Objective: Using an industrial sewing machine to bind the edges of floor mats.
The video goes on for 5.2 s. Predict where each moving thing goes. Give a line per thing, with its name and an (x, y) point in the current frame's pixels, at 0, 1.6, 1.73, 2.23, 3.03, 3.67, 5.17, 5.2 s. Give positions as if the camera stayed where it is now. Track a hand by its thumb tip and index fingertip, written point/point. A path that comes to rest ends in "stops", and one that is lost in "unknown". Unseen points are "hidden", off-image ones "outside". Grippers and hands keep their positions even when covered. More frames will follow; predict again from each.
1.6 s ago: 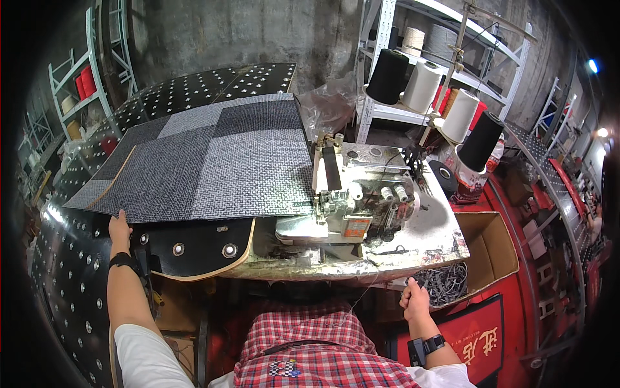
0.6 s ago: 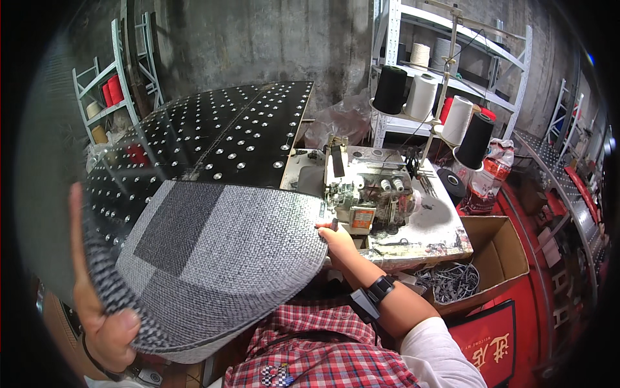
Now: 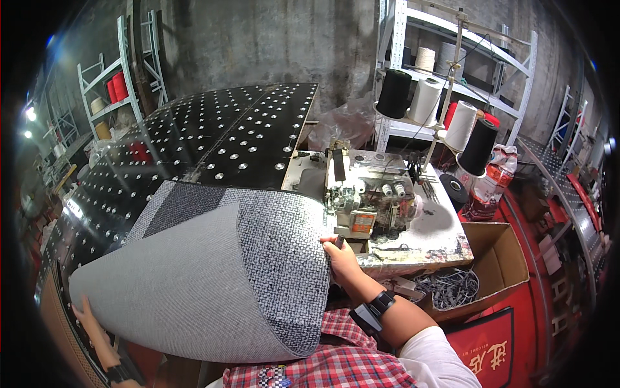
gray patchwork floor mat: (232, 281) (239, 241) (241, 234) (241, 208) (249, 170) (257, 144) (177, 267) (177, 258)
small black thread-cutting tool: (339, 242) (333, 300) (333, 301) (332, 300) (343, 288) (351, 288) (333, 233) (334, 234)
left hand: (81, 296)/(74, 298) (166, 287)/(140, 249) (165, 286)/(140, 253) (109, 273)/(128, 254) (157, 218)/(162, 222) (181, 196)/(175, 210) (197, 327)/(195, 316) (197, 322)/(195, 314)
right hand: (324, 244)/(320, 242) (320, 304)/(318, 297) (320, 304)/(318, 297) (319, 303)/(316, 296) (330, 288)/(331, 291) (341, 287)/(341, 291) (319, 241)/(315, 232) (321, 242)/(318, 232)

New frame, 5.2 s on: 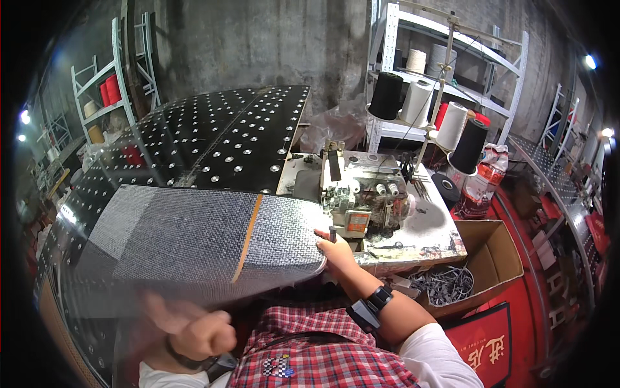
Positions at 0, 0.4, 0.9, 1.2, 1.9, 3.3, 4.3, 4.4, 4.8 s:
gray patchwork floor mat: (179, 257) (183, 278) (188, 270) (199, 249) (223, 206) (226, 157) (207, 171) (192, 183) (176, 259)
small black thread-cutting tool: (332, 234) (339, 243) (342, 242) (340, 249) (337, 280) (346, 281) (347, 257) (339, 250) (324, 226)
left hand: (202, 320)/(200, 312) (70, 306)/(63, 296) (95, 330)/(88, 328) (97, 315)/(92, 309) (122, 254)/(127, 250) (154, 201)/(149, 209) (129, 221)/(124, 226) (113, 236)/(110, 243) (86, 293)/(58, 246)
right hand: (320, 242)/(316, 232) (322, 248)/(320, 235) (328, 244)/(324, 237) (326, 253)/(321, 248) (324, 281)/(321, 277) (336, 280)/(338, 290) (336, 256)/(331, 256) (328, 248)/(324, 240) (311, 230)/(303, 226)

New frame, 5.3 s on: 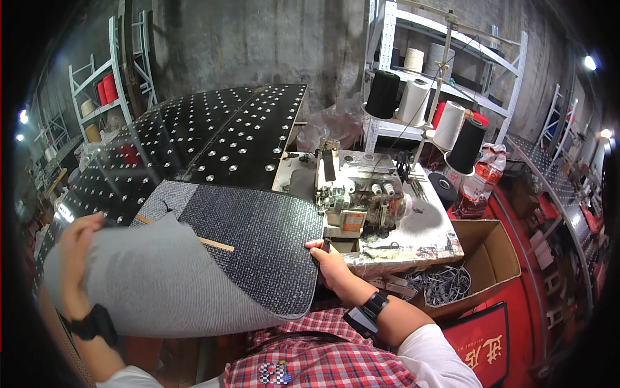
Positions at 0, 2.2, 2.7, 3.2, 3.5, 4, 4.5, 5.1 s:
gray patchwork floor mat: (199, 272) (219, 201) (230, 181) (235, 156) (240, 144) (232, 139) (213, 147) (209, 147)
small black thread-cutting tool: (325, 246) (324, 286) (365, 261) (390, 252) (476, 221) (505, 220) (429, 219) (307, 215)
left hand: (86, 236)/(89, 233) (67, 291)/(81, 279) (123, 260)/(131, 257) (148, 224)/(151, 225) (158, 206)/(155, 211) (159, 194)/(154, 197) (173, 188)/(167, 182) (285, 199)/(289, 184)
right hand: (310, 250)/(306, 246) (312, 291)/(305, 284) (359, 263)/(369, 259) (388, 255)/(393, 253) (473, 219)/(476, 221) (503, 217)/(506, 222) (424, 220)/(423, 220) (312, 199)/(302, 218)

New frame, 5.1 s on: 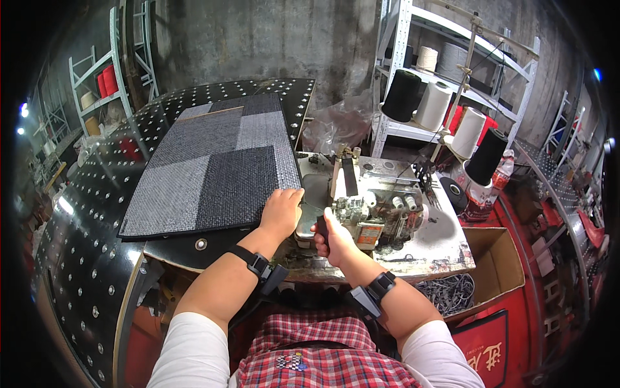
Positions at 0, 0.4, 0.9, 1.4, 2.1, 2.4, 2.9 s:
gray patchwork floor mat: (213, 147) (217, 147) (216, 147) (220, 151) (214, 170) (205, 200) (257, 231)
small black thread-cutting tool: (321, 227) (310, 222) (310, 221) (310, 209) (309, 221) (303, 216) (377, 194)
left hand: (297, 208)/(302, 191) (299, 211)/(304, 195) (299, 209)/(305, 195) (300, 212)/(306, 206) (256, 269)/(268, 260) (227, 338)/(241, 327) (144, 305)/(143, 304)
right hand: (327, 210)/(316, 230) (316, 210)/(306, 224) (316, 211)/(306, 222) (307, 204)/(312, 206) (298, 221)/(297, 227) (286, 230)/(292, 220) (378, 212)/(375, 190)

